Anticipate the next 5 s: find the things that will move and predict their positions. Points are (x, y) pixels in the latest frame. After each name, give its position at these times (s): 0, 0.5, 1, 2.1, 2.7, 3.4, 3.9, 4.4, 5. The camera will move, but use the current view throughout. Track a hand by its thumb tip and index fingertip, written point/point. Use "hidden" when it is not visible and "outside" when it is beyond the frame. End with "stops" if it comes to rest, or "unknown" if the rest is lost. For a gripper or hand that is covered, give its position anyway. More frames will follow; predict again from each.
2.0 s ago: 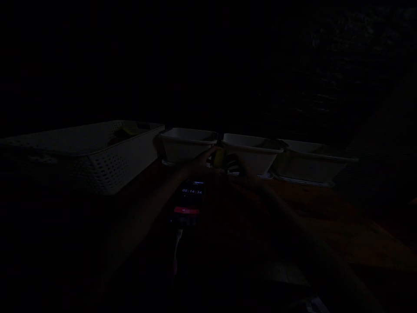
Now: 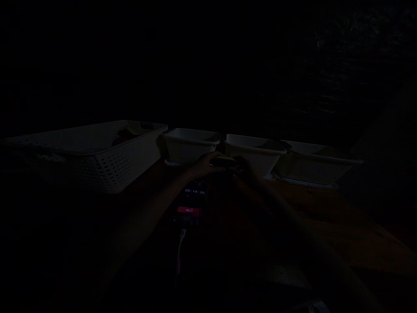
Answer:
left hand: (225, 170)/(226, 158) (220, 181)/(226, 161) (220, 183)/(229, 159) (223, 166)/(224, 156) (220, 165)/(228, 155) (224, 166)/(228, 157) (225, 167)/(229, 157) (225, 167)/(229, 157) (226, 175)/(229, 155)

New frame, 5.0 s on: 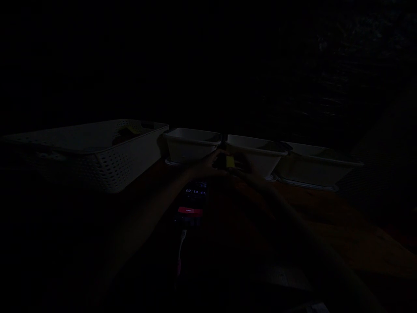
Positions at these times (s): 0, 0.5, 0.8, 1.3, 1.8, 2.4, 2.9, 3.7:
yellow sponge with dark scouring side: (229, 165) (230, 166) (231, 169) (232, 170) (230, 173) stops
left hand: (227, 175)/(230, 156) (229, 178)/(231, 158) (229, 181)/(234, 159) (230, 168)/(232, 161) (228, 168)/(230, 163) (228, 168)/(230, 163) (226, 167)/(228, 162) (227, 177)/(229, 162)
right hand: (229, 170)/(231, 157) (231, 167)/(234, 160) (234, 162)/(237, 162) (233, 162)/(235, 162) (231, 165)/(233, 165) (231, 166)/(232, 166) (231, 165)/(235, 166) (231, 168)/(232, 158)

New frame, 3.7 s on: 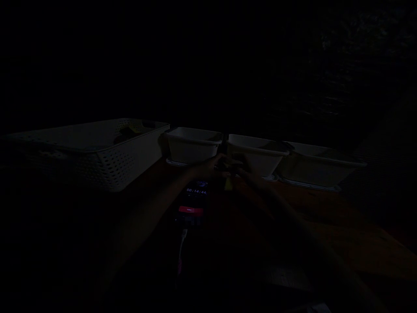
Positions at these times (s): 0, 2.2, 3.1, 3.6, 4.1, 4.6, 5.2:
yellow sponge with dark scouring side: (229, 173) (230, 170) stops
left hand: (228, 176)/(230, 161) (227, 186)/(236, 155) (224, 179)/(235, 161) (227, 175)/(235, 152) (228, 187)/(236, 154) (230, 186)/(235, 155) (231, 183)/(236, 155)

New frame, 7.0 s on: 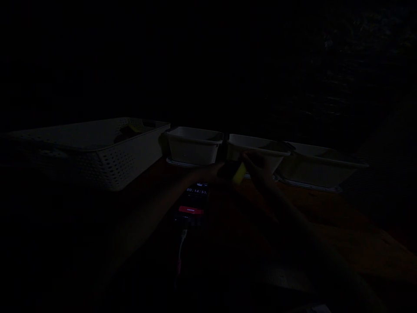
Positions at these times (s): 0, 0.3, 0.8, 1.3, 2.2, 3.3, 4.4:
left hand: (229, 187)/(235, 167) (230, 185)/(234, 161) (228, 189)/(237, 152) (228, 191)/(236, 152) (225, 189)/(236, 158) (225, 183)/(232, 161) (226, 179)/(235, 163)

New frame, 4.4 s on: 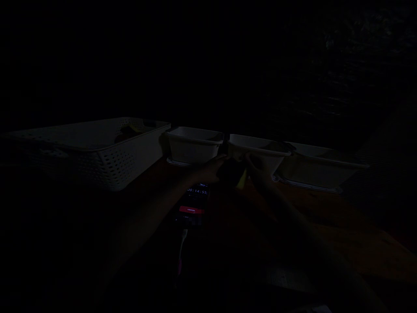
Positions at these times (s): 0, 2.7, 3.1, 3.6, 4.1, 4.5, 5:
yellow sponge with dark scouring side: (236, 172) (238, 164) (240, 165) (236, 165) (239, 171) (239, 169) (238, 164)
left hand: (226, 180)/(236, 164) (229, 180)/(238, 147) (232, 184)/(235, 159) (230, 180)/(236, 159) (228, 183)/(236, 166) (229, 181)/(235, 159) (231, 162)/(232, 161)
right hand: (244, 155)/(241, 161) (247, 153)/(241, 149) (248, 154)/(248, 152) (246, 154)/(246, 151) (255, 150)/(241, 163) (261, 148)/(245, 157) (240, 159)/(243, 155)

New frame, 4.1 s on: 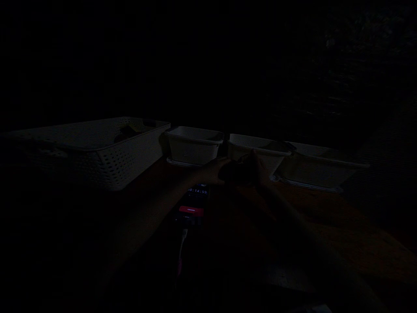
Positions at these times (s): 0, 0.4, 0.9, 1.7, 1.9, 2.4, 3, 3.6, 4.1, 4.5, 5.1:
yellow sponge with dark scouring side: (239, 170) (239, 168) (239, 164) (233, 174) (233, 173) (230, 164) (230, 165) (233, 160) (232, 157) (229, 161) (228, 159)
left hand: (228, 183)/(237, 166) (229, 181)/(235, 159) (231, 162)/(232, 161) (235, 173)/(233, 170) (234, 172)/(234, 168) (229, 163)/(227, 157) (229, 166)/(228, 158) (229, 163)/(227, 150) (225, 155)/(223, 144) (230, 161)/(228, 152) (228, 157)/(225, 149)
right hand: (256, 149)/(241, 163) (261, 148)/(245, 157) (240, 158)/(244, 154) (244, 154)/(245, 164) (244, 155)/(244, 163) (241, 157)/(242, 157) (239, 159)/(239, 157) (252, 153)/(246, 152) (253, 153)/(251, 147) (232, 170)/(236, 147) (233, 170)/(238, 150)

